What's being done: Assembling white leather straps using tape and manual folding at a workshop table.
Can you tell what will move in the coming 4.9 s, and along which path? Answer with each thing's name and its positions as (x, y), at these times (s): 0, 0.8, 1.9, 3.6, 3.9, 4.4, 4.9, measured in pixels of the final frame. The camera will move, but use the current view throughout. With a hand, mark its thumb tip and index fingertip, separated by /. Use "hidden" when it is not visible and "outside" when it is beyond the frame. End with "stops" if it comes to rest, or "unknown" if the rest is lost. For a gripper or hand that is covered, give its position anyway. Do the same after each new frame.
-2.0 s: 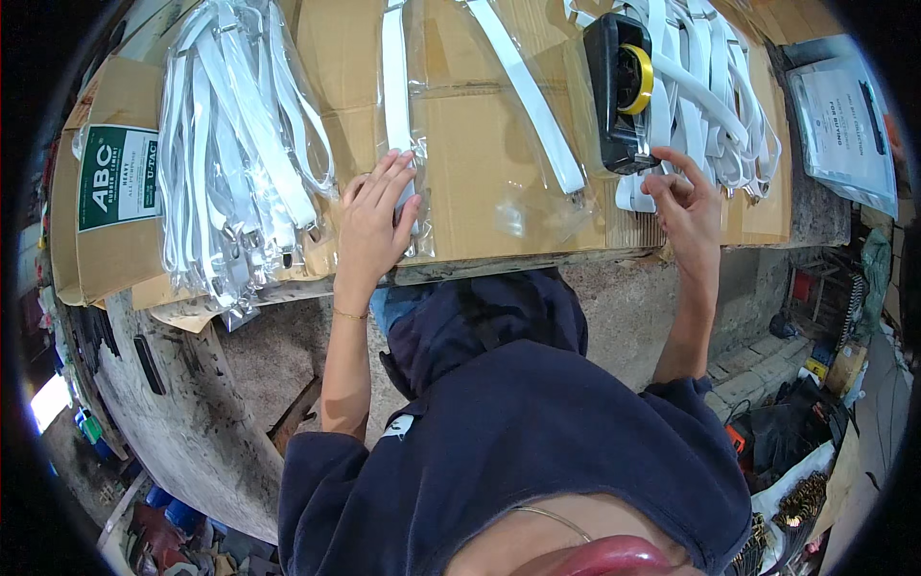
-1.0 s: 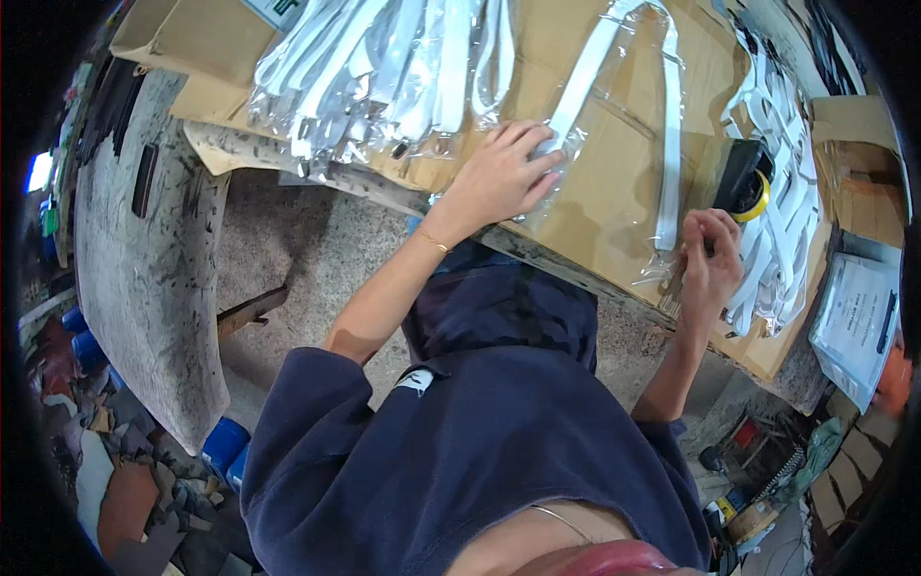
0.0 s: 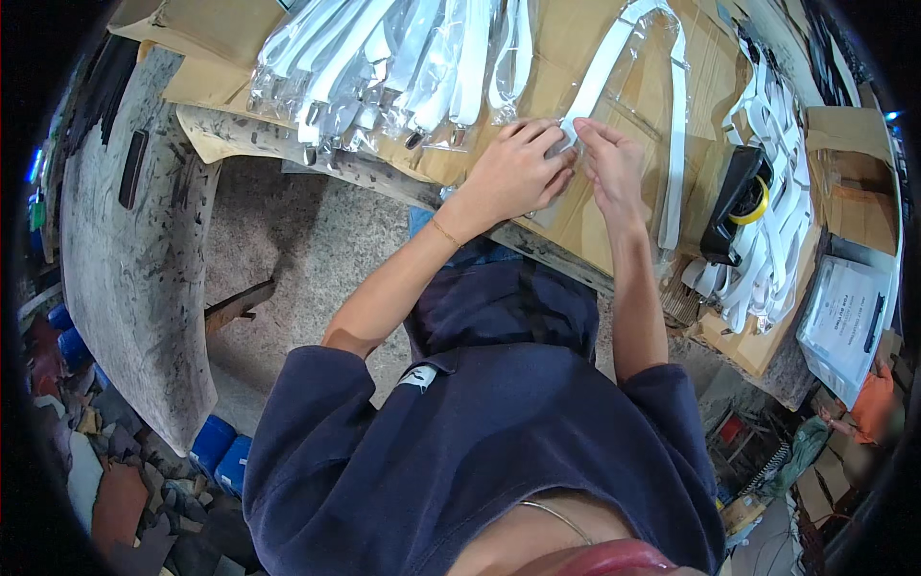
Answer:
white suspenders in clear plastic sleeves: (599, 69) (603, 64) (600, 63) (662, 151) (654, 149) (657, 147) (660, 126)
left hand: (567, 173)/(569, 155) (569, 171)/(567, 152) (562, 182)/(571, 154) (626, 273)/(649, 244) (633, 224)/(628, 221) (634, 223)/(646, 204) (637, 225)/(642, 203)
right hand: (579, 125)/(574, 124) (572, 126)/(589, 111) (575, 108)/(608, 93) (655, 295)/(660, 279) (638, 262)/(662, 229) (649, 250)/(654, 239) (729, 241)/(723, 242)

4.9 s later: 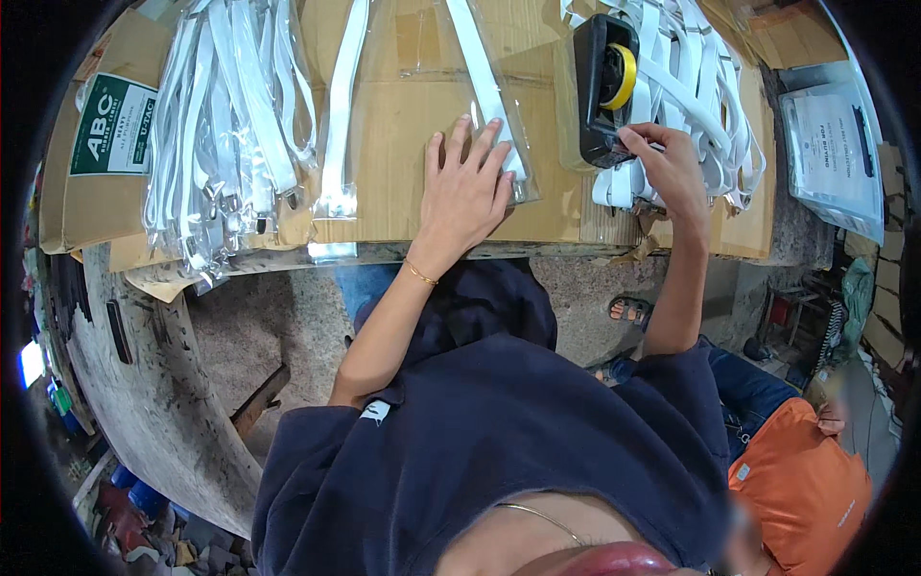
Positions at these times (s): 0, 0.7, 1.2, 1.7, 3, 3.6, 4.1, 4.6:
white suspenders in clear plastic sleeves: (478, 65) (478, 76) (473, 67) (467, 61) (470, 59) (468, 39) (370, 39) outside
left hand: (508, 175)/(504, 149) (506, 175)/(503, 149) (507, 174)/(503, 146) (512, 172)/(508, 144) (516, 172)/(511, 142) (514, 172)/(510, 140) (512, 170)/(496, 127) (497, 162)/(484, 126)
right hand: (626, 132)/(626, 136) (630, 166)/(637, 148) (607, 187)/(617, 151) (513, 90)/(507, 92) (503, 105)/(510, 97) (495, 87)/(514, 64) outside outside

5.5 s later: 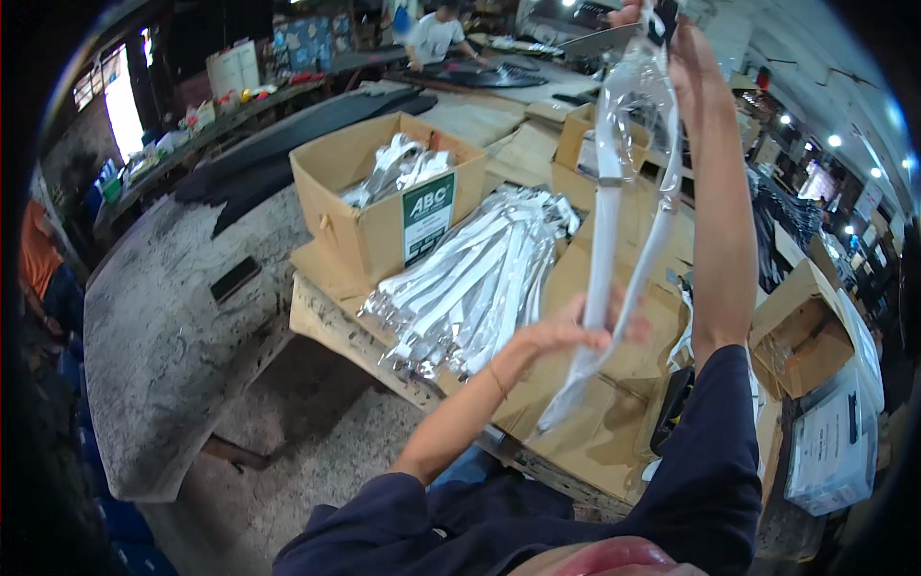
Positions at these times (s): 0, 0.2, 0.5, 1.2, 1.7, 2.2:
white suspenders in clear plastic sleeves: (609, 202) (583, 227) (509, 228) (489, 249) (530, 250) (530, 250)
left hand: (614, 352)/(644, 300) (565, 407)/(586, 374) (460, 338)/(459, 321) (424, 280)/(417, 269) (554, 397)/(562, 381) (508, 359)/(507, 353)
right hand: outside (595, 19)/(580, 25) (569, 96)/(554, 99) (553, 155)/(552, 174) (641, 389)/(646, 385) (728, 378)/(729, 379)

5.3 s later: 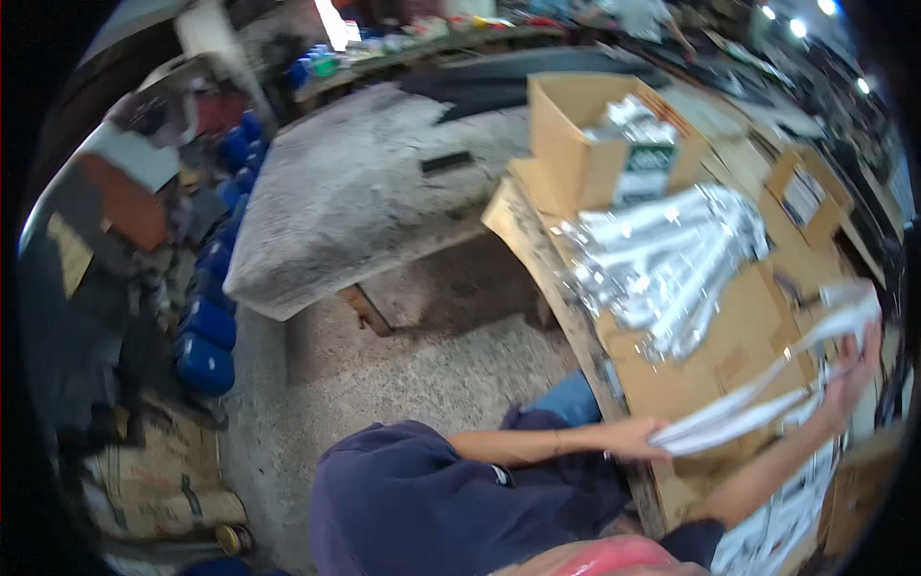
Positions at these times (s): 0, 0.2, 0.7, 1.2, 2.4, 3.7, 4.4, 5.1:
white Y-shaped suspenders with metal clips: (770, 389) (747, 358) (730, 351) (734, 354) (725, 370) (725, 350) stops
left hand: (668, 457)/(671, 442) (665, 436)/(669, 419) (672, 408)/(688, 370) (660, 397)/(690, 369) (763, 365)/(759, 364) (769, 287)/(774, 286) (767, 302)/(772, 301) (763, 315)/(775, 314)
right hand: (870, 328)/(871, 311) (833, 266)/(839, 254) (753, 359)/(762, 370) (726, 431)/(744, 417) (680, 462)/(701, 436) (682, 437)/(714, 426) (649, 397)/(651, 388) (707, 448)/(721, 438)

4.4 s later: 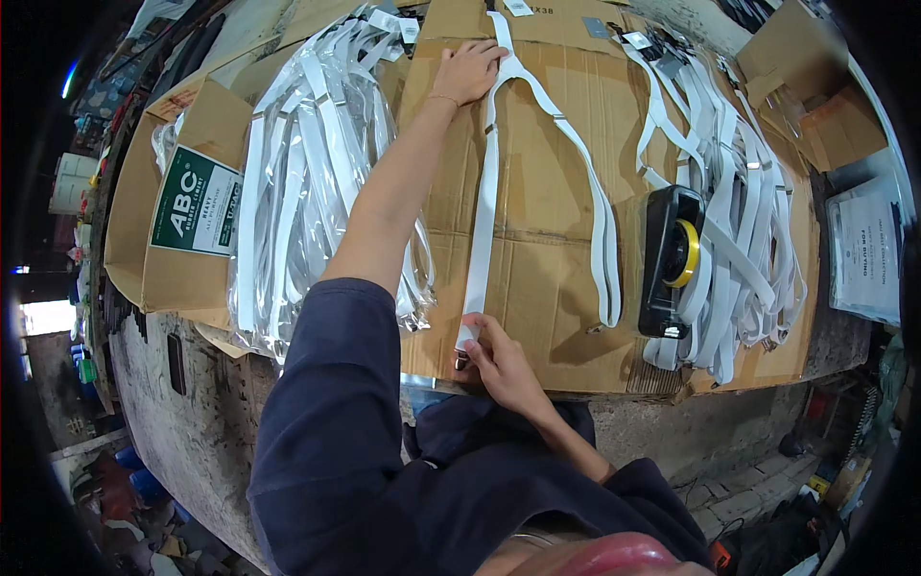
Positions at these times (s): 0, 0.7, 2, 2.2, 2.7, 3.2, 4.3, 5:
white Y-shaped suspenders with metal clips: (489, 166) (490, 175) (561, 169) (575, 164) (475, 181) (468, 172) (459, 219) (459, 219)
long clear plastic sleeve: hidden hidden hidden hidden hidden hidden (419, 385) (476, 401)
left hand: (497, 64)/(504, 54) (508, 80)/(520, 62) (534, 78)/(519, 52) (537, 81)/(518, 52) (544, 82)/(522, 52) (488, 23)/(458, 14) (402, 383)/(394, 378) (416, 358)/(397, 359)
right hand: (471, 342)/(465, 324) (589, 306)/(594, 281) (586, 354)/(580, 311) (566, 337)/(580, 291) (457, 362)/(455, 319) (427, 366)/(425, 320) (433, 392)/(426, 383) (569, 368)/(556, 351)

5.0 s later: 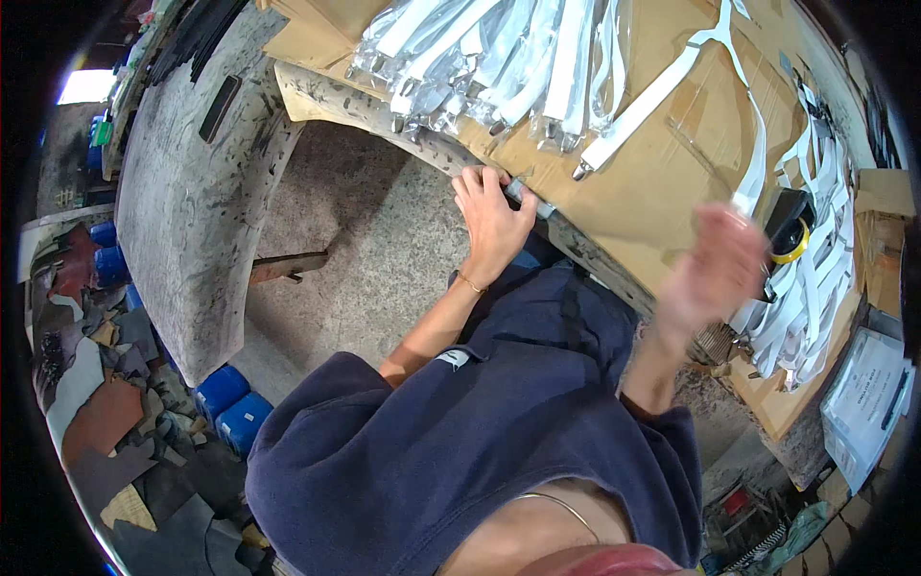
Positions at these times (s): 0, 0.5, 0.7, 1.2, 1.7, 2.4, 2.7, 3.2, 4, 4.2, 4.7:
long clear plastic sleeve: (619, 238) (662, 446) (627, 353) (633, 313) (626, 305) (472, 287) (491, 275) (602, 282) (569, 254) (567, 249) (561, 243)
left hand: (525, 189)/(507, 179) (521, 182)/(505, 172) (593, 230)/(594, 212) (617, 212)/(618, 209) (628, 218)/(624, 224) (246, 205)/(253, 205) (271, 229)/(256, 229) (608, 253)/(608, 247) (587, 225)/(589, 200) (576, 218)/(573, 190) (573, 220)/(573, 222)
right hand: (734, 244)/(727, 225) (834, 474)/(840, 460) (680, 272)/(680, 268) (637, 236)/(641, 222) (623, 271)/(622, 258) (652, 358)/(649, 349) (645, 311)/(640, 301) (630, 264)/(641, 224) (583, 254)/(599, 224) (579, 249)/(598, 215) (575, 240)/(597, 206)

